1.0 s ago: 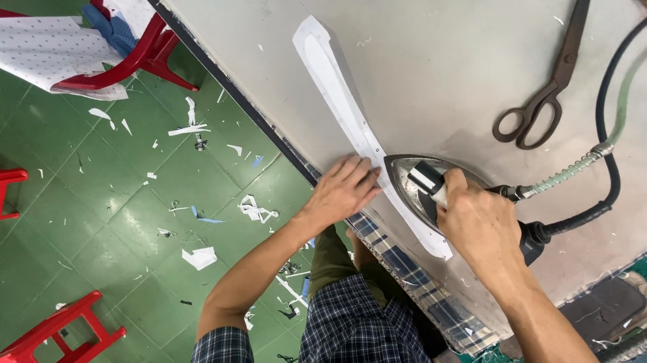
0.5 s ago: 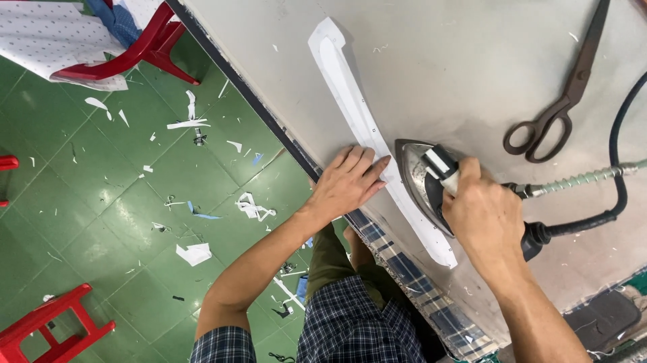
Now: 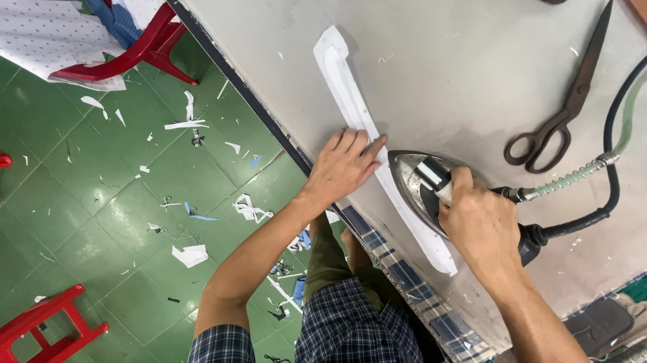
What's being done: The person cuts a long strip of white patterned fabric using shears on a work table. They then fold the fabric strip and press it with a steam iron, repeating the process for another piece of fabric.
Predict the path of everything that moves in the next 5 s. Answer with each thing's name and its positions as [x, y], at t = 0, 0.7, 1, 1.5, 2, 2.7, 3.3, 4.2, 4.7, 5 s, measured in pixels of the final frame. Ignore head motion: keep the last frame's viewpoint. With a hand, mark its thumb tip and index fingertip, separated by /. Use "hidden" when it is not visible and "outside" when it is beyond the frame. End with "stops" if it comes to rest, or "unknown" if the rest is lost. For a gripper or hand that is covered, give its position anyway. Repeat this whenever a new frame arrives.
steam iron: [447, 197] [433, 168] [423, 156] [416, 138] [412, 134] [406, 121] [398, 105] [393, 96] [377, 67] [374, 58]
white patterned fabric strip: [382, 161] [378, 159] [377, 162] [377, 158] [377, 160] [375, 156] [379, 156] [376, 153] stops
left hand: [381, 161]/[385, 138] [369, 141]/[370, 119] [363, 144]/[362, 127] [355, 130]/[357, 109] [351, 111]/[352, 86] [346, 91]/[348, 66] [337, 90]/[337, 75] [332, 65]/[334, 35] [327, 85]/[326, 49] [326, 92]/[326, 53]
right hand: [448, 207]/[457, 189] [433, 177]/[443, 159] [429, 161]/[437, 142] [425, 142]/[435, 126] [417, 139]/[425, 121] [409, 127]/[419, 107] [402, 111]/[412, 91] [398, 103]/[407, 80] [357, 56]/[391, 33] [354, 44]/[392, 37]

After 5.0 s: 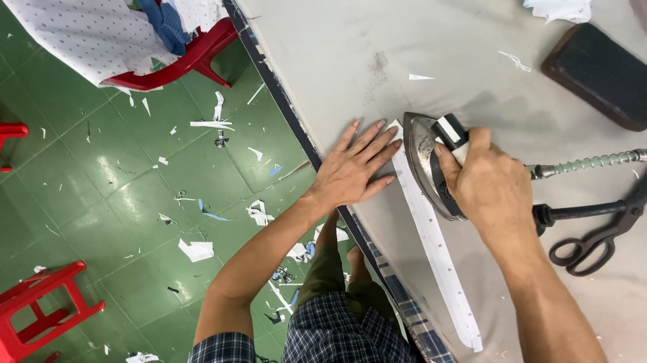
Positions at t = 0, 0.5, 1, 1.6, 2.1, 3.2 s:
steam iron: [455, 167] [447, 157] [439, 156] [440, 162] [440, 163] [449, 157]
left hand: [396, 179]/[402, 142] [395, 179]/[389, 141] [396, 177]/[379, 128] [392, 166]/[367, 119] [390, 163]/[367, 120] [376, 128]/[370, 95]
right hand: [438, 150]/[476, 152] [430, 140]/[467, 137] [416, 140]/[452, 133] [416, 143]/[451, 135] [416, 144]/[450, 136] [413, 150]/[442, 134]

